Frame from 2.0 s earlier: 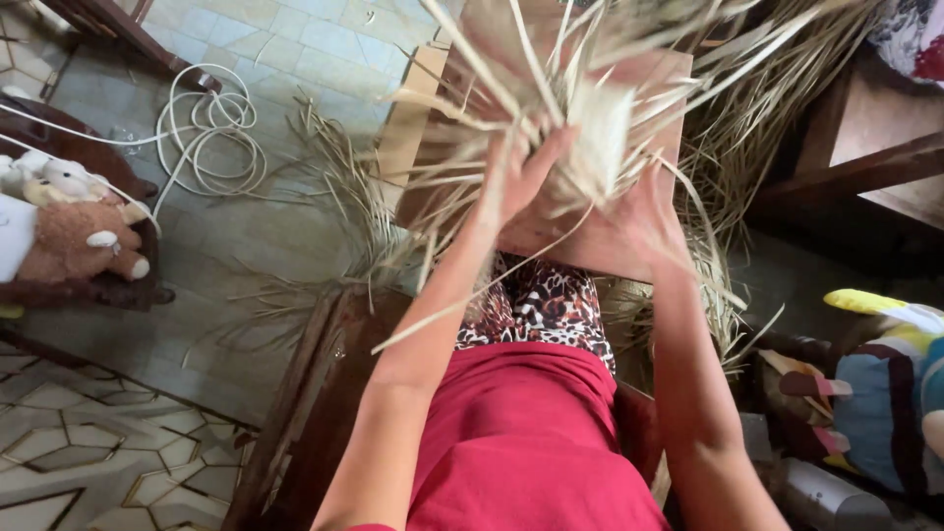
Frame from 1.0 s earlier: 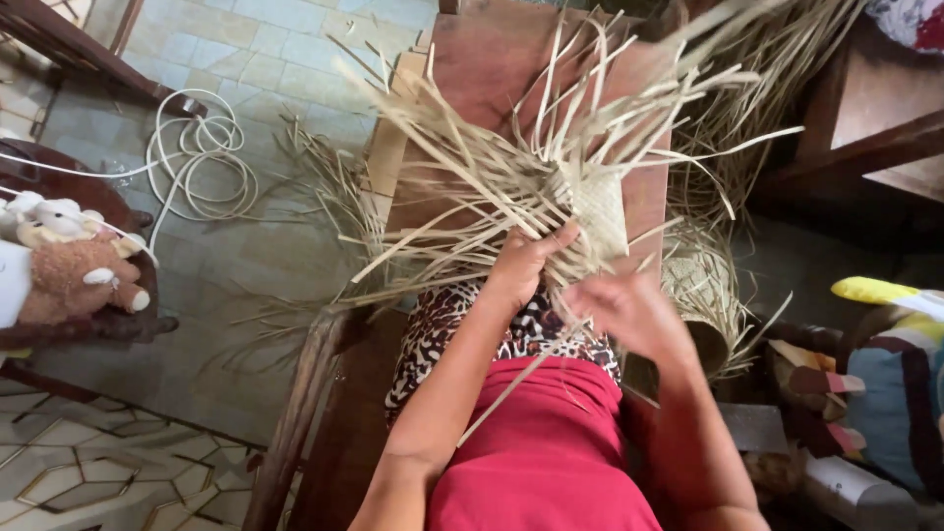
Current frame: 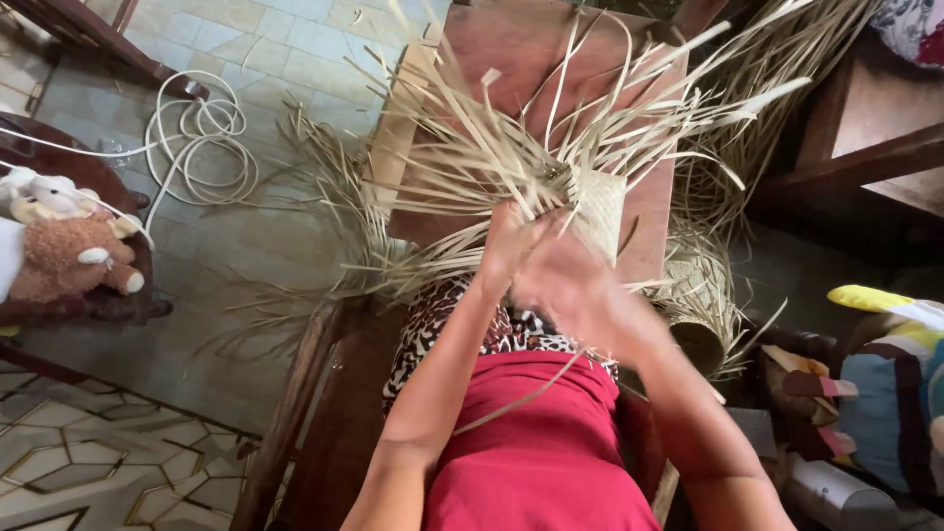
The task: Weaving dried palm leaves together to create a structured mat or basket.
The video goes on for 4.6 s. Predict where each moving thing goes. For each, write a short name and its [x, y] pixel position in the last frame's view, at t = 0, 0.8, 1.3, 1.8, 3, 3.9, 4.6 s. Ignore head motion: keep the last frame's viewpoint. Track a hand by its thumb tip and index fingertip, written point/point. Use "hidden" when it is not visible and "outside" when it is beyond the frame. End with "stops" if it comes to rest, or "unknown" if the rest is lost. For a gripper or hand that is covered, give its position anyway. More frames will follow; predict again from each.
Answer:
partly woven palm leaf basket: [581, 207] [573, 233] [589, 228] [572, 223] [561, 243] [555, 265] [552, 263]
left hand: [570, 212]/[568, 208] [558, 244]/[541, 260] [571, 254]/[572, 250] [562, 226]/[563, 216] [527, 258]/[531, 258] [533, 268]/[543, 266] [526, 259]/[535, 255]
right hand: [535, 282]/[510, 284] [518, 171]/[539, 188] [582, 123]/[579, 166] [582, 195]/[580, 169] [576, 242]/[565, 215] [536, 256]/[530, 239] [530, 248]/[543, 249]

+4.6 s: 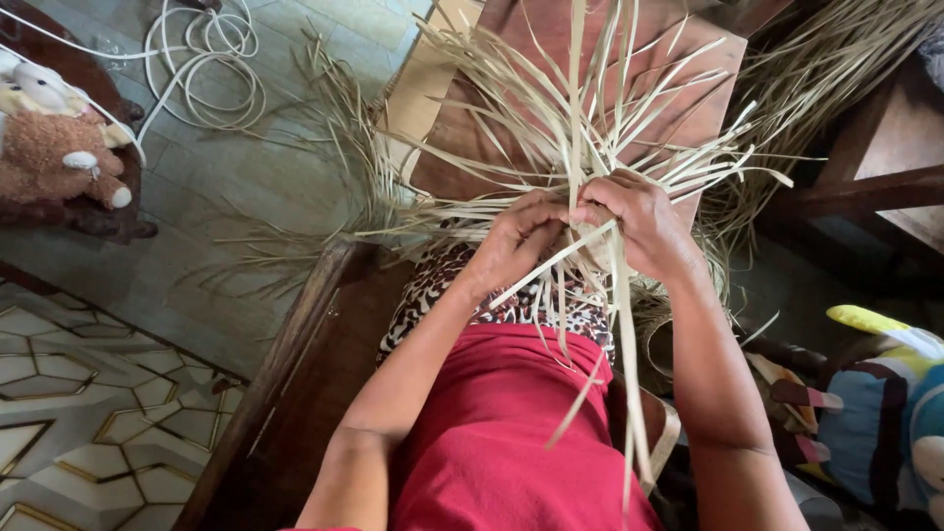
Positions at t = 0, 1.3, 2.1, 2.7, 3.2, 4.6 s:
partly woven palm leaf basket: [592, 233] [600, 231] [600, 227] [606, 227] [615, 218] [622, 226]
left hand: [563, 226]/[573, 223] [575, 231]/[583, 230] [582, 234]/[599, 223] [586, 251]/[592, 232] [588, 224]/[591, 237] [580, 177]/[578, 201]
right hand: [575, 213]/[586, 217] [591, 214]/[601, 218] [608, 199]/[593, 193] [615, 206]/[598, 203] [617, 227]/[603, 229] [610, 317]/[596, 316]

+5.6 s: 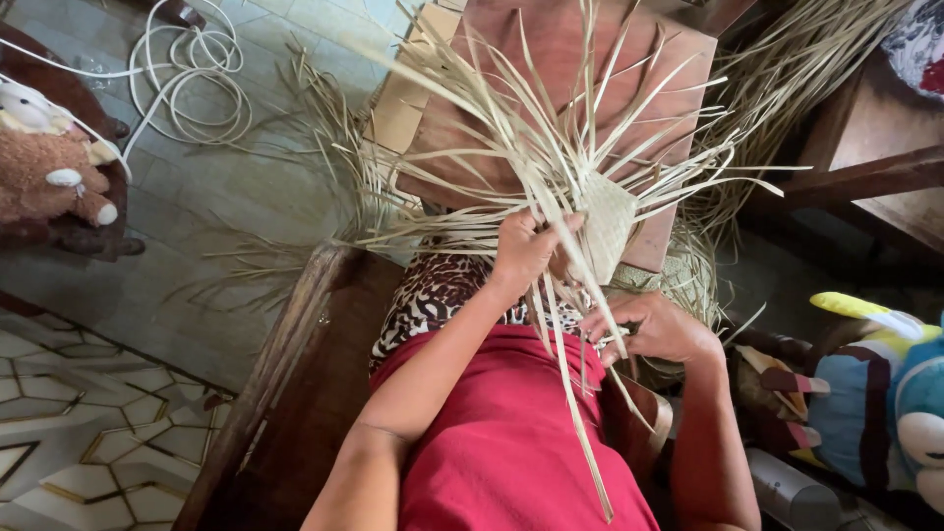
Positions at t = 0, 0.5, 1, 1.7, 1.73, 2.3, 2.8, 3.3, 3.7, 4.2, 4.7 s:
partly woven palm leaf basket: [599, 224] [600, 225] [585, 241] [587, 246] [587, 245] [586, 244] [586, 241] [584, 232] [581, 243] stops
left hand: [578, 220]/[569, 226] [584, 235]/[574, 232] [590, 243]/[565, 220] [587, 225]/[560, 247] [585, 225]/[558, 237] [578, 207]/[555, 218] [568, 219]/[542, 213] [549, 250]/[544, 257] [547, 254]/[555, 253] [550, 257]/[560, 261] [557, 251]/[565, 249]
right hand: [604, 366]/[595, 343] [634, 287]/[629, 286] [592, 226]/[575, 221] [586, 217]/[588, 217] [585, 221]/[588, 218] [568, 236]/[569, 238] [601, 223]/[594, 202] [600, 247]/[584, 213] [601, 253]/[564, 222] [556, 241]/[565, 239] [555, 230]/[568, 234]

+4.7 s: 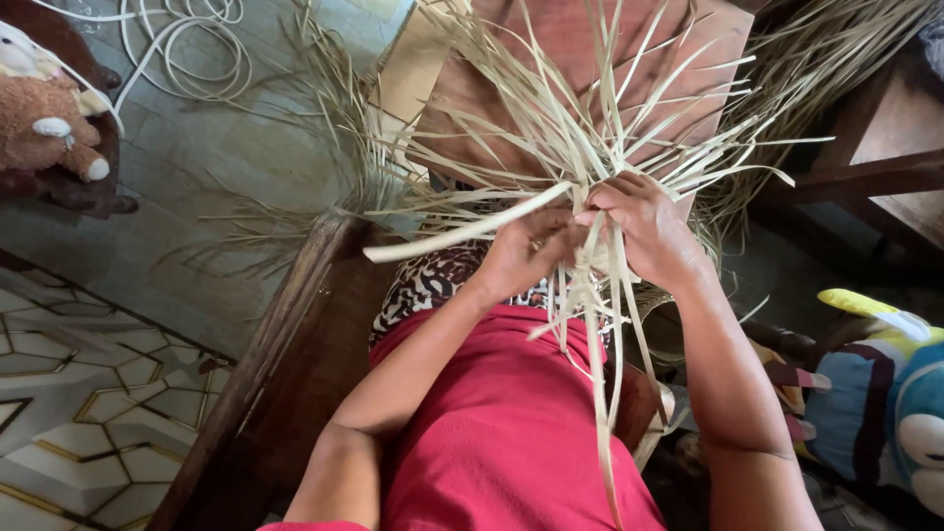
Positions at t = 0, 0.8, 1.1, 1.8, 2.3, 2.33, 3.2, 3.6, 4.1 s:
partly woven palm leaf basket: [602, 236] [609, 240] [614, 241] [621, 246] [618, 248] [618, 248] [614, 245] [606, 242] [599, 237]
left hand: [576, 237]/[584, 236] [579, 231]/[593, 230] [578, 229]/[593, 230] [589, 230]/[603, 236] [594, 235]/[600, 241] [595, 236]/[600, 242] [539, 209]/[587, 221] [592, 243]/[591, 248] [589, 244]/[588, 236]
right hand: [578, 215]/[590, 220] [599, 206]/[606, 225] [593, 218]/[602, 199] [619, 210]/[606, 214] [613, 214]/[604, 218] [612, 213]/[604, 218] [621, 218]/[601, 221] [614, 218]/[610, 218] [619, 225]/[594, 233]

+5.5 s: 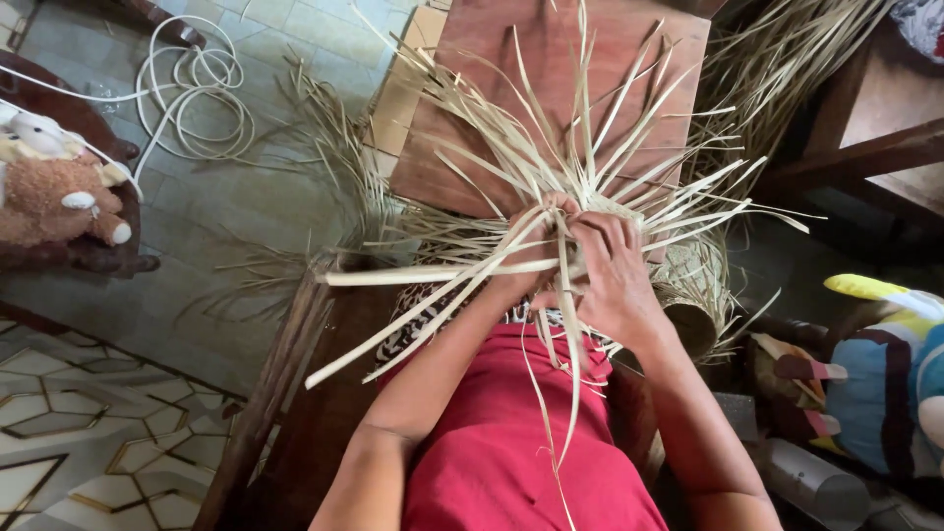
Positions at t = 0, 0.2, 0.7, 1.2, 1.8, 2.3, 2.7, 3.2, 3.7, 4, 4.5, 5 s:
partly woven palm leaf basket: [584, 243] [584, 243] [586, 233] [581, 242] [587, 244] [589, 252] [592, 262] [584, 262] [585, 264] [578, 266] [577, 257] [586, 258]
left hand: [578, 240]/[578, 218] [565, 215]/[566, 215] [531, 163]/[529, 170] [456, 125]/[485, 155] [555, 260]/[547, 254] [560, 240]/[551, 268] [573, 273]/[569, 275] [573, 271]/[562, 261] [570, 267]/[563, 255] [575, 268]/[564, 262] [571, 251]/[564, 245] [553, 261]/[540, 249]
right hand: [524, 312]/[565, 228] [562, 271]/[569, 242] [565, 303]/[566, 303] [573, 307]/[567, 290] [577, 314]/[581, 280] [613, 294]/[680, 266] [631, 268]/[648, 240] [577, 259]/[577, 250] [599, 252]/[582, 251] [577, 256]/[564, 245] [546, 266]/[545, 266] [513, 346]/[511, 325]

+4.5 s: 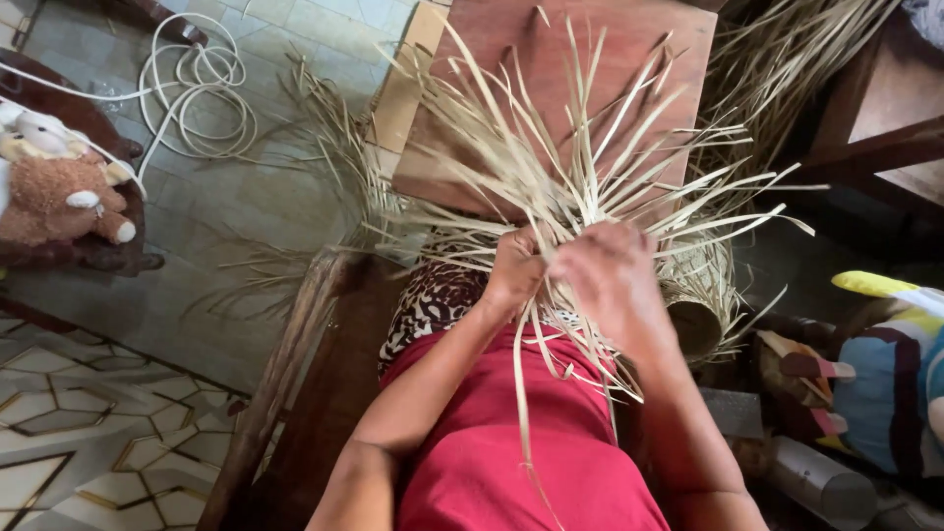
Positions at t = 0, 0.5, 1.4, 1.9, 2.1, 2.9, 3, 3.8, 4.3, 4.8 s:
partly woven palm leaf basket: [581, 258] [590, 259] [585, 264] [589, 269] [594, 271] [586, 277] [585, 277] [587, 279] stops
left hand: [575, 251]/[568, 246] [557, 262]/[544, 249] [536, 268]/[538, 271] [559, 274]/[564, 276] [551, 268]/[557, 276] [551, 258]/[558, 257] [545, 257]/[562, 254] [567, 266]/[574, 266] [563, 259]/[564, 276] [570, 273]/[580, 275]
right hand: [550, 266]/[549, 266] [515, 346]/[514, 326] [611, 268]/[609, 235] [593, 263]/[561, 260] [595, 240]/[581, 233] [561, 254]/[575, 255] [560, 253]/[575, 254] [595, 260]/[568, 248] [587, 264]/[565, 271] [570, 262]/[575, 250]

